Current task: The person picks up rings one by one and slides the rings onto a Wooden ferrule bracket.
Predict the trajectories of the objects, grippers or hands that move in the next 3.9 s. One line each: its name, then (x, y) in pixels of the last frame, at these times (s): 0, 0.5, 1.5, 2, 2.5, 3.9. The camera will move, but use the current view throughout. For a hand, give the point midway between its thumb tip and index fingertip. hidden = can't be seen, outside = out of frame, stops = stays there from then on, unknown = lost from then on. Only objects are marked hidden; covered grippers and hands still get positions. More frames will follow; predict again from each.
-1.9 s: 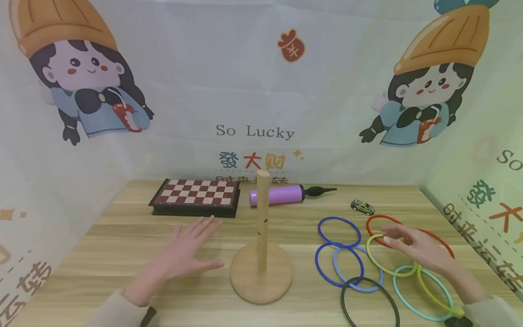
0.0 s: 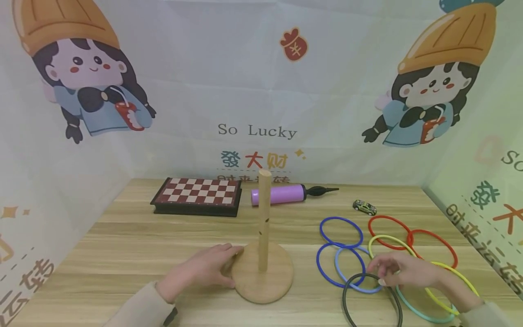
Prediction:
black plastic ring: (372, 303) (367, 290) (345, 223) (328, 185) (286, 171) (266, 247)
right hand: (360, 267) (360, 258) (347, 200) (334, 167) (299, 159) (275, 225)

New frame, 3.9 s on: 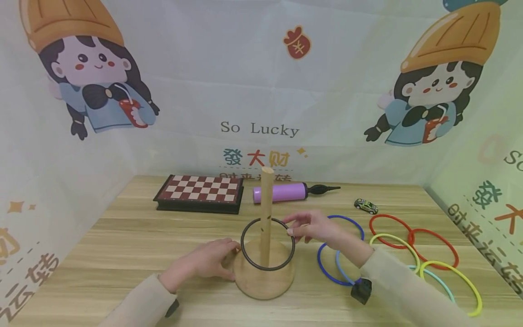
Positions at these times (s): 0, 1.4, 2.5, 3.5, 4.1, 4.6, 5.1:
black plastic ring: (268, 244) (264, 264) stops
right hand: (277, 222) (272, 243) (337, 226) (388, 232) (387, 235) (385, 236) (384, 233)

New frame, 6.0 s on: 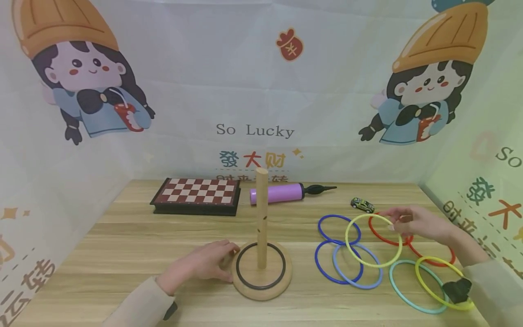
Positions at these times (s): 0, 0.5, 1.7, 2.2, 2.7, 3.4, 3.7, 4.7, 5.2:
yellow plastic ring: (373, 240) (350, 238) (296, 165) (263, 180) (265, 214) (268, 248) (267, 255) (262, 263) (261, 264)
right hand: (369, 218) (348, 214) (305, 152) (278, 167) (276, 195) (276, 225) (274, 232) (269, 241) (268, 242)

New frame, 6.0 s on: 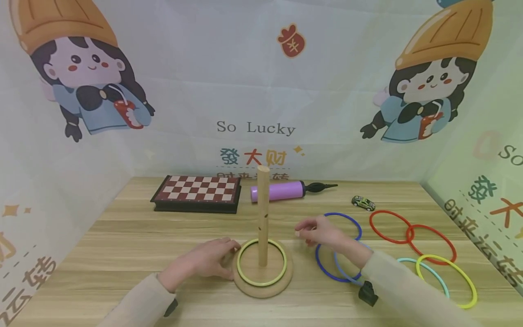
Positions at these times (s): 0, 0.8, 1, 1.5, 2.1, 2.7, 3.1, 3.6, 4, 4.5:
dark blue plastic ring: (340, 228) (340, 228) (340, 228) (340, 228) (339, 228) (335, 224) (333, 221) (331, 216) (328, 197) (319, 172)
right hand: (289, 227) (337, 209) (340, 210) (343, 217) (339, 219) (336, 210) (332, 206) (330, 198) (327, 181) (320, 157)

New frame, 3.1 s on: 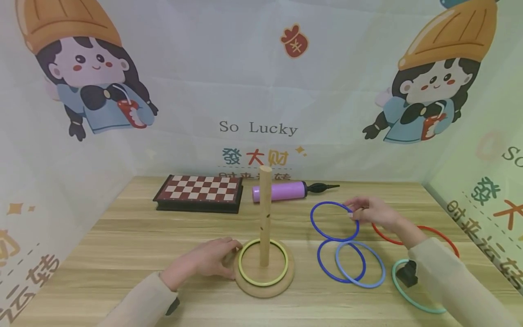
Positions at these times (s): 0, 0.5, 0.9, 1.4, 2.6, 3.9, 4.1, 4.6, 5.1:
dark blue plastic ring: (335, 222) (333, 216) (330, 197) (321, 172) (265, 192) (264, 253) (264, 256) stops
right hand: (334, 206) (331, 198) (329, 181) (323, 157) (274, 174) (269, 227) (268, 230) stops

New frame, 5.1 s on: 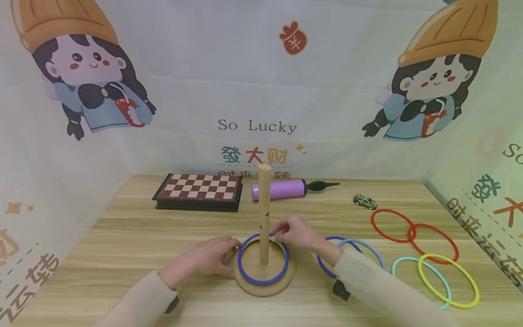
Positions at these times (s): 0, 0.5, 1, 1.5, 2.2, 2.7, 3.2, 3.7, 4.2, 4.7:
light blue plastic ring: (360, 262) (360, 262) (360, 262) (360, 262) (360, 262) (360, 262) (360, 261) (360, 262) (356, 257) (344, 244)
right hand: (268, 232) (268, 233) (267, 234) (276, 227) (323, 223) (347, 231) (346, 236) (349, 236) (352, 231) (341, 221)

